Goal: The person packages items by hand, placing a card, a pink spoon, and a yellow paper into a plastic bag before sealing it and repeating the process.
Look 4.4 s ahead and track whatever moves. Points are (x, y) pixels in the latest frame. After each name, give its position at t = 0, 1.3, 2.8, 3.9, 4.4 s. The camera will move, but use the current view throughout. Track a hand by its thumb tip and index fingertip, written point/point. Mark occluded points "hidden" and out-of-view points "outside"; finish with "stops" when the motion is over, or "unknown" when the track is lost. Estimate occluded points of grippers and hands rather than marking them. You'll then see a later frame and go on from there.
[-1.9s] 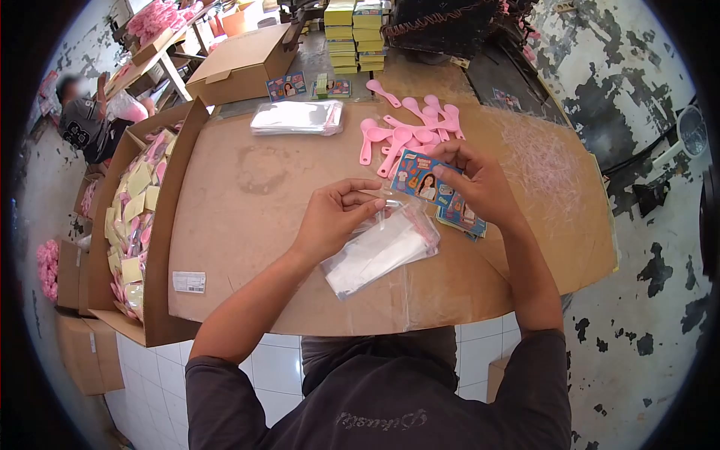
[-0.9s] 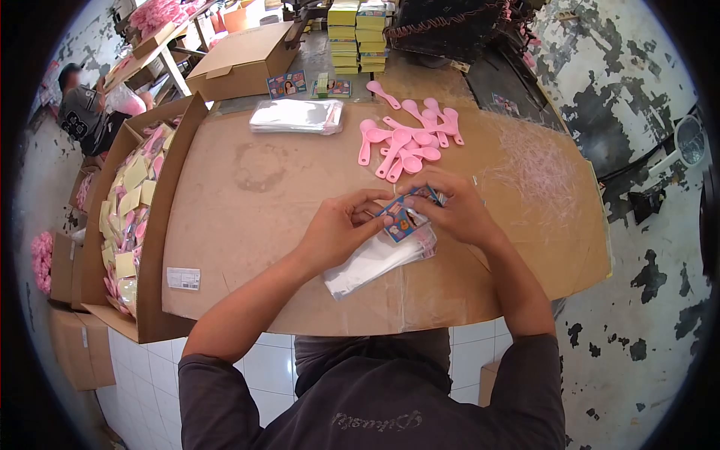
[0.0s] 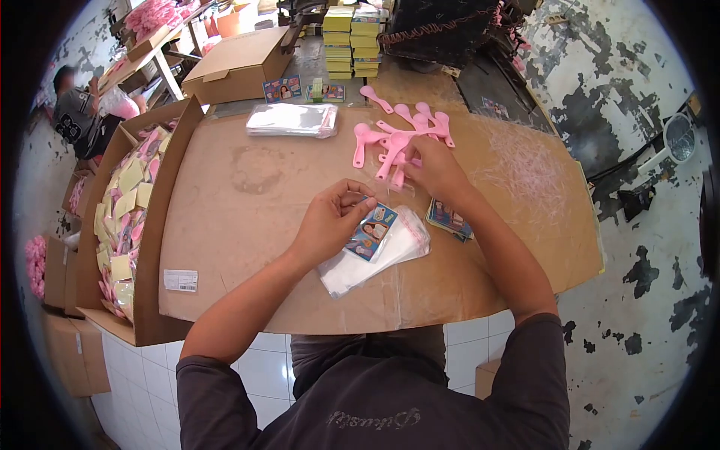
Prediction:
blue picture card with yellow back: (370, 232) (374, 235) hidden (374, 263) (376, 277)
clear plastic bag: (366, 238) (371, 239) (398, 213) (377, 254) (379, 270)
pink plastic spoon: (401, 172) (415, 175) hidden hidden hidden
left hand: (372, 205)/(371, 196) (380, 213)/(382, 190) (393, 221)/(397, 171) (389, 229)/(389, 192) (392, 239)/(394, 202)
right hand: (407, 164)/(407, 153) (419, 171)/(426, 136) (433, 179)/(426, 169) (432, 182)/(435, 173) (401, 205)/(400, 195)

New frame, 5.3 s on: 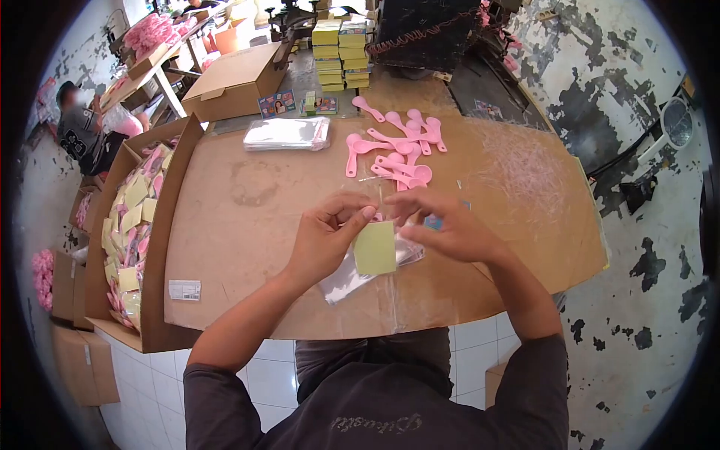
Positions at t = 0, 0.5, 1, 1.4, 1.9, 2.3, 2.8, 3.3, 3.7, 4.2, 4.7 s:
blue picture card with yellow back: (376, 247) (381, 240) (385, 242) (385, 241) (339, 240) hidden hidden hidden hidden hidden hidden
clear plastic bag: (376, 243) (381, 236) (385, 239) (385, 238) (339, 240) hidden hidden hidden hidden hidden hidden
pink plastic spoon: (377, 217) (381, 212) (385, 213) (385, 211) (351, 278) hidden hidden hidden hidden hidden hidden
blue picture card with yellow back: hidden hidden hidden hidden hidden (442, 215) (422, 221) (414, 215) (412, 215) (384, 221) (366, 240)
clear plastic bag: hidden hidden hidden hidden hidden (369, 259) (371, 255) (349, 226) (365, 241) (372, 239) (361, 244)
left hand: (368, 212)/(374, 205) (365, 215)/(371, 206) (356, 224)/(370, 212) (363, 217)/(368, 207) (317, 231)/(318, 226) (315, 231)/(316, 209) (372, 229)/(368, 226) (354, 199)/(351, 182) (374, 219)/(367, 190) (372, 218)/(368, 186) (373, 225)/(372, 195)
right hand: (409, 221)/(400, 201) (396, 211)/(391, 202) (411, 215)/(400, 209) (404, 220)/(396, 198) (422, 219)/(415, 195) (454, 216)/(452, 198) (430, 226)/(421, 215) (418, 217)/(413, 204) (419, 212)/(415, 196) (405, 217)/(404, 196) (402, 205)/(395, 197)

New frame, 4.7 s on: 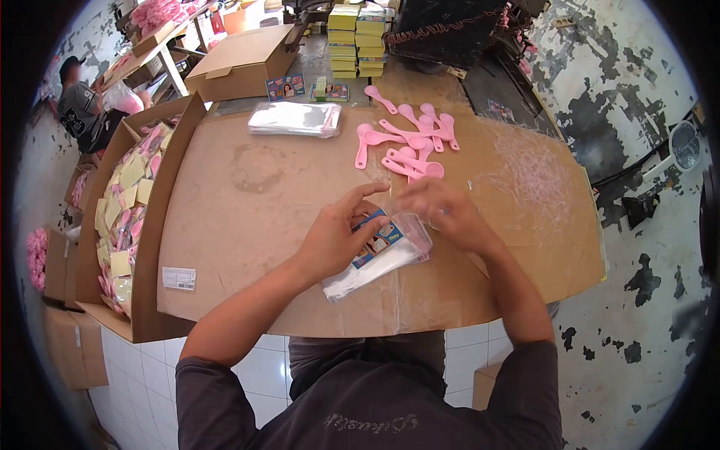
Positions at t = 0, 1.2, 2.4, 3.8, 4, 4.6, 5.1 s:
blue picture card with yellow back: (376, 237) (371, 251) (374, 266) (383, 244) (393, 237) (394, 235) (393, 241)
clear plastic bag: (371, 242) (371, 242) (370, 264) (384, 241) (394, 234) (396, 230) (395, 237)
pink plastic spoon: (417, 164) (363, 241) hidden (387, 210) (398, 206) (400, 203) (397, 207)
left hand: (384, 222)/(385, 190) (378, 206)/(386, 191) (383, 221)/(386, 186) (379, 207)/(384, 198) (379, 207)/(383, 196) (369, 208)/(377, 197) (375, 211)/(380, 201)
right hand: (416, 203)/(408, 194) (410, 198)/(402, 179) (398, 194)/(391, 179) (402, 221)/(393, 200) (412, 210)/(405, 200) (421, 207)/(417, 203) (417, 214)/(414, 208)

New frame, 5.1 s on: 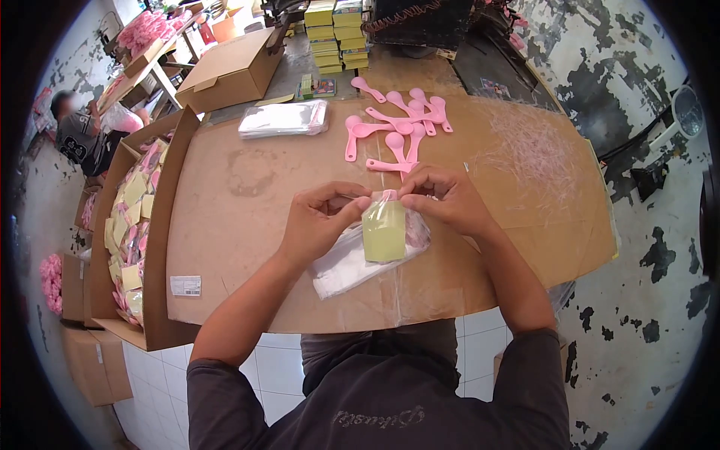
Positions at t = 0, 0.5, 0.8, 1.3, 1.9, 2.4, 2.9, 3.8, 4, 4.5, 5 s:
blue picture card with yellow back: (384, 232) (384, 227) (385, 224) (314, 214) hidden hidden hidden hidden hidden hidden hidden
clear plastic bag: (384, 227) (384, 224) (385, 221) (314, 214) hidden hidden hidden hidden hidden hidden hidden
pink plastic spoon: (388, 197) (389, 193) (388, 188) (336, 254) hidden hidden hidden hidden hidden hidden hidden
blue picture card with yellow back: hidden hidden hidden (449, 204) (452, 196) (410, 226) (421, 191) (420, 208) (399, 221) (368, 224) (361, 217)
clear plastic bag: hidden hidden hidden hidden (377, 250) (356, 239) (374, 241) (374, 246) (376, 249) (361, 237) (352, 231)
pink plastic spoon: (391, 166) (391, 166) (391, 166) (391, 166) (391, 166) (391, 166) (391, 166) (391, 166) (391, 166) (391, 166) (415, 158)
left hand: (363, 203)/(367, 192) (363, 197)/(364, 183) (366, 200)/(364, 178) (274, 205)/(278, 188) (375, 228)/(371, 208) (354, 199)/(359, 189) (376, 206)/(378, 209) (383, 216)/(382, 213) (387, 228)/(384, 222) (375, 212)/(374, 206) (369, 201)/(368, 191)
right hand: (405, 201)/(402, 196) (400, 210)/(392, 176) (400, 214)/(387, 172) (441, 192)/(436, 170) (464, 184)/(466, 176) (420, 217)/(417, 209) (436, 184)/(430, 173) (430, 197)/(425, 185) (413, 211)/(406, 198) (406, 195)/(399, 186) (405, 156)/(399, 130)

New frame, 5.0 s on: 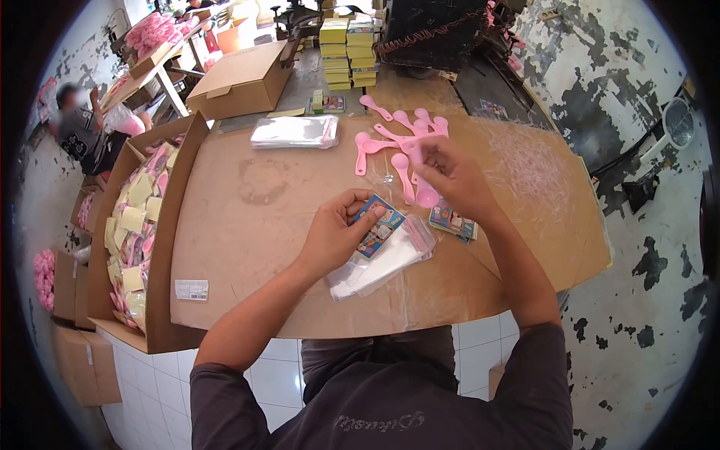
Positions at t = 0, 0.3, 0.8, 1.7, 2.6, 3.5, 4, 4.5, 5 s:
blue picture card with yellow back: (375, 226) (384, 239) (378, 252) (371, 260) (380, 238) (377, 230) (383, 236) (391, 220) (398, 224)
clear plastic bag: (366, 240) (378, 247) (376, 252) (376, 255) (380, 235) (377, 228) (383, 235) (391, 224) (398, 228)
pink plastic spoon: (421, 174) (412, 184) (394, 209) (380, 255) (381, 266) (379, 257) (384, 265) (393, 250) (399, 256)
left hand: (382, 211)/(380, 202) (390, 222)/(393, 215) (387, 218)/(392, 213) (381, 216)/(392, 203) (379, 205)/(387, 187) (371, 203)/(376, 185) (373, 199)/(377, 182) (373, 202)/(378, 192) (369, 211)/(379, 201)
right hand: (416, 171)/(411, 148) (420, 173)/(425, 141) (412, 194)/(410, 176) (418, 212)/(417, 205) (399, 184)/(396, 170) (496, 157)/(493, 155) (436, 201)/(427, 177) (410, 202)/(403, 191) (422, 203)/(414, 197)

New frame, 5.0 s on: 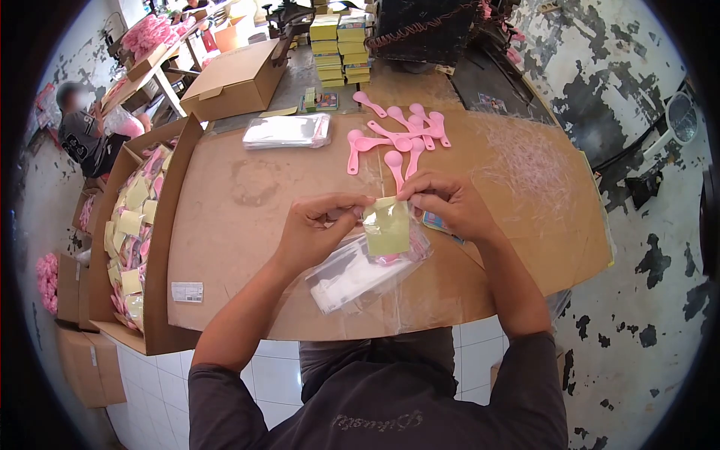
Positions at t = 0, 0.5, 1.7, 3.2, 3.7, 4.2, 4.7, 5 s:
blue picture card with yellow back: hidden hidden (449, 209) (413, 225) (370, 240) (362, 239) (368, 243) (369, 241)
clear plastic bag: hidden hidden (380, 261) (370, 253) (366, 248) (359, 247) (365, 250) (366, 248)
pink plastic spoon: (414, 155) (414, 155) (414, 155) (414, 155) (414, 155) (415, 177) (421, 167) (416, 188)
left hand: (357, 213)/(367, 202) (365, 210)/(368, 199) (380, 243)/(377, 222) (384, 230)/(387, 204) (371, 219)/(370, 191) (368, 213)/(369, 191) (371, 216)/(372, 195) (374, 217)/(377, 197)
right hand: (413, 203)/(404, 197) (407, 207)/(402, 196) (458, 203)/(460, 190) (423, 214)/(417, 203) (400, 218)/(395, 208) (414, 174)/(405, 164) (425, 170)/(419, 160) (426, 166)/(420, 141)

